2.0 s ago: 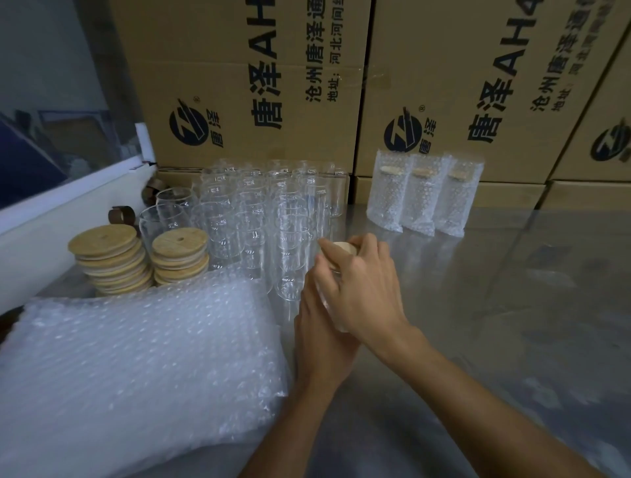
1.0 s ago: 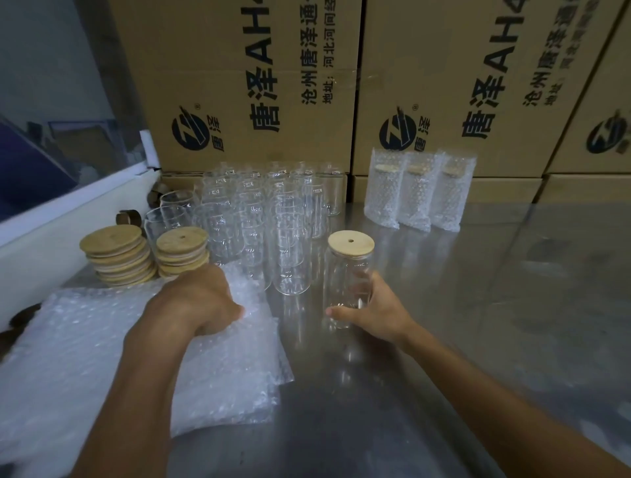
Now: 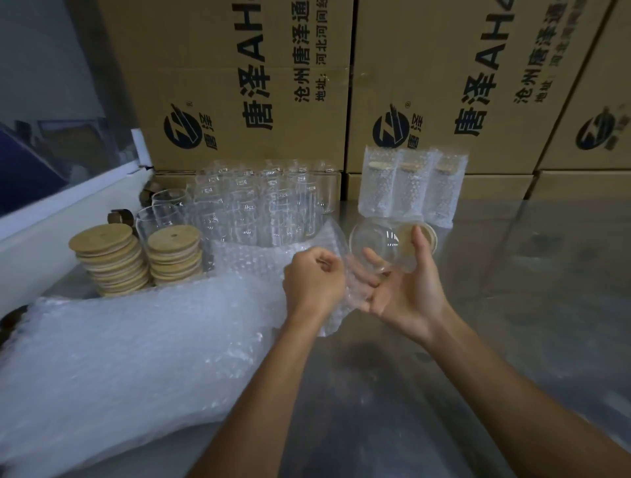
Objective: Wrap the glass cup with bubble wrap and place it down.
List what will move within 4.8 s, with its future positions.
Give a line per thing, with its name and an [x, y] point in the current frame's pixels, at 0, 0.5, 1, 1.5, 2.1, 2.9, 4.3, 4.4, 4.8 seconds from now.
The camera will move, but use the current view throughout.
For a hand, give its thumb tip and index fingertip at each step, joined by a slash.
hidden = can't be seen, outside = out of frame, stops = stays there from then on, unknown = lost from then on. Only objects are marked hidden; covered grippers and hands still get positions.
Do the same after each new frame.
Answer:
clear glass cup: [388, 243] [381, 246] [375, 248] [351, 287] [346, 285] [348, 292] [346, 295] [342, 294] [340, 296]
round wooden lid: [419, 239] [422, 236] [405, 212] [368, 246] [347, 242] [345, 251] [352, 250] [346, 249] [337, 253]
bubble wrap bag: [281, 276] [290, 287] [330, 316] [335, 325] [344, 307] [354, 280] [349, 285] stops
left hand: [336, 258]/[341, 266] [329, 271]/[338, 272] [317, 270]/[325, 275] [313, 287]/[325, 286] [310, 252]/[319, 255] [335, 250]/[321, 225] [331, 242]/[325, 247] [319, 239]/[317, 245] [304, 232]/[309, 245]
right hand: [410, 226]/[358, 250] [387, 234]/[355, 257] [346, 269]/[361, 252] [359, 315]/[356, 277] [380, 261]/[365, 244] [364, 210]/[363, 200] [376, 228]/[368, 243] [378, 226]/[366, 232] [390, 224]/[403, 264]

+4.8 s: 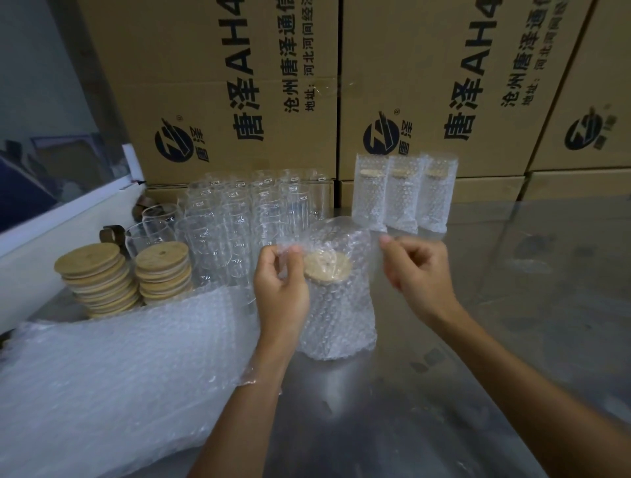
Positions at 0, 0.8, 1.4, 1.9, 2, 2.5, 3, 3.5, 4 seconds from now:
clear glass cup: [331, 309] [333, 298] [333, 311] [327, 308] [325, 310] [337, 299] [428, 252] [488, 210] [467, 197]
round wooden lid: [327, 265] [335, 254] [341, 265] [332, 262] [324, 262] [334, 251] [443, 214] [497, 183] [473, 172]
bubble wrap bag: [335, 296] [332, 287] [331, 306] [327, 301] [326, 306] [338, 293] [428, 248] [491, 202] [470, 190]
left hand: [294, 245]/[298, 258] [306, 274]/[309, 251] [357, 288]/[315, 250] [329, 259]/[321, 251] [347, 279]/[324, 251] [361, 262]/[329, 238] [382, 304]/[359, 284] [392, 297]/[369, 273] [391, 310]/[366, 307]
right hand: [379, 235]/[393, 275] [327, 263]/[331, 254] [346, 244]/[329, 250] [342, 271]/[335, 252] [341, 271]/[331, 254] [328, 343]/[338, 280] [410, 278]/[411, 262] [464, 226]/[498, 219] [450, 211]/[478, 203]

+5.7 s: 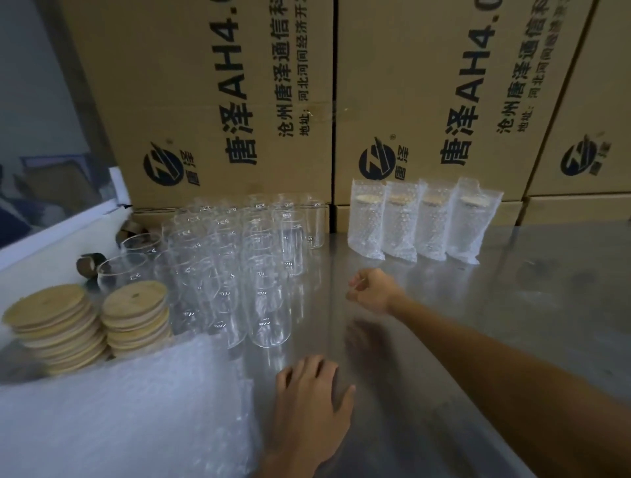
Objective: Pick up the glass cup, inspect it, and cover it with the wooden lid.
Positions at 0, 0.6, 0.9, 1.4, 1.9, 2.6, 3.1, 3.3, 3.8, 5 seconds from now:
clear glass cup: [313, 224] [313, 224] [317, 225] [327, 228] [343, 273] [317, 331] [315, 341] [315, 341] [307, 334] [316, 326]

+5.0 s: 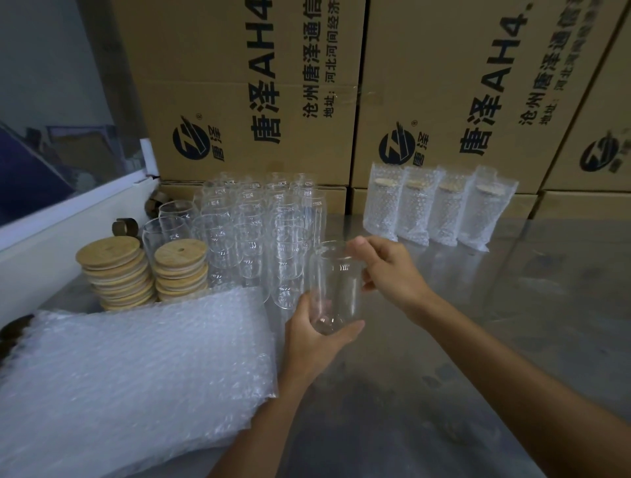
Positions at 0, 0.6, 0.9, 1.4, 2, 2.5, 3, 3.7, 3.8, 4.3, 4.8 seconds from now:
clear glass cup: [336, 288] [359, 300] [340, 297] [318, 292] [329, 302] [327, 296] [342, 301] [343, 287] [340, 286] [357, 294] [359, 293]
left hand: [363, 326]/[330, 293] [388, 358]/[336, 274] [360, 316]/[314, 271] [346, 310]/[288, 273] [356, 310]/[303, 271] [361, 314]/[299, 273] [361, 318]/[311, 275] [369, 337]/[325, 279] [364, 336]/[322, 280] [364, 334]/[340, 292] [342, 315]/[355, 318]
right hand: [359, 237]/[350, 252] [394, 249]/[382, 279] [371, 274]/[360, 300] [346, 260]/[345, 300] [319, 267]/[325, 267] [320, 274]/[325, 255] [338, 254]/[332, 287] [336, 312]/[363, 263] [327, 300]/[356, 250] [374, 263]/[378, 253] [372, 263]/[358, 262]

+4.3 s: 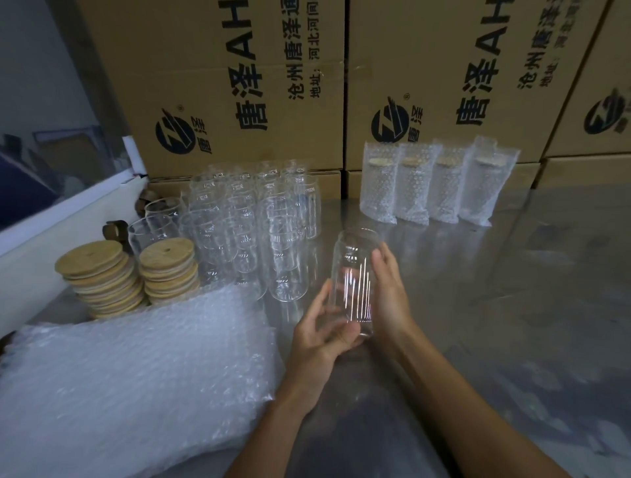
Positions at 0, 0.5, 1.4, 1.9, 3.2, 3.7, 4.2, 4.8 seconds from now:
clear glass cup: [355, 282] [357, 281] [351, 285] [326, 287] hidden hidden [311, 308] [312, 290]
round wooden lid: [166, 253] [166, 253] [166, 253] [166, 253] [166, 253] [160, 254] [243, 228] [307, 249]
left hand: [364, 324]/[338, 281] [341, 306]/[354, 307] [368, 320]/[332, 288] [343, 316]/[299, 278] unknown
right hand: [371, 249]/[375, 237] [368, 250]/[355, 248] [371, 256]/[361, 247] [341, 286]/[347, 254] [180, 257]/[183, 237] [144, 268]/[174, 252] [231, 242]/[245, 226] [300, 262]/[311, 250]

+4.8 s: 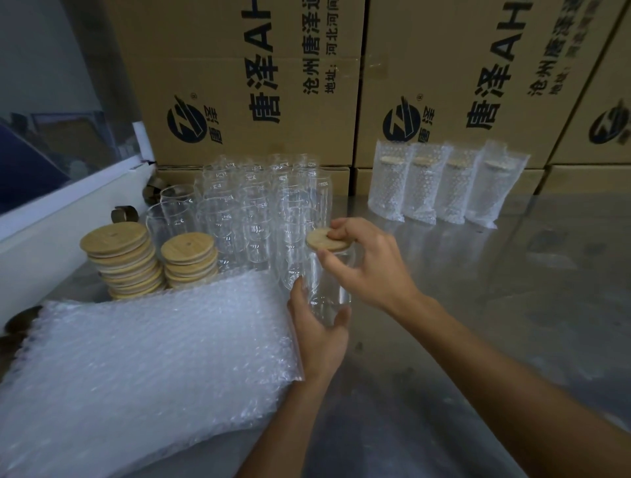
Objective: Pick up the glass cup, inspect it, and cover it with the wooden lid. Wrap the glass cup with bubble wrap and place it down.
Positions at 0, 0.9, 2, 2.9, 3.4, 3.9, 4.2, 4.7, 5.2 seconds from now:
clear glass cup: [328, 281] [332, 282] [333, 284] [387, 261] [411, 247] stops
round wooden lid: [328, 239] [332, 239] [335, 242] [391, 224] [416, 211] stops
bubble wrap bag: [151, 362] [151, 362] [151, 362] [151, 362] [161, 372] [202, 360] [198, 365] [261, 268] [326, 301]
left hand: [346, 308]/[301, 276] [348, 312]/[304, 276] [350, 312]/[308, 277] [352, 237]/[351, 242] [260, 310]/[232, 319] [263, 277]/[240, 296] [254, 312]/[235, 326] [322, 241]/[340, 254] [387, 279]/[368, 288]
right hand: [321, 252]/[332, 240] [321, 249]/[337, 242] [315, 249]/[335, 246] [362, 270]/[390, 246] [396, 289]/[425, 276] [371, 289]/[379, 287] [348, 284]/[351, 284] [332, 239]/[309, 259] [366, 294]/[352, 298]

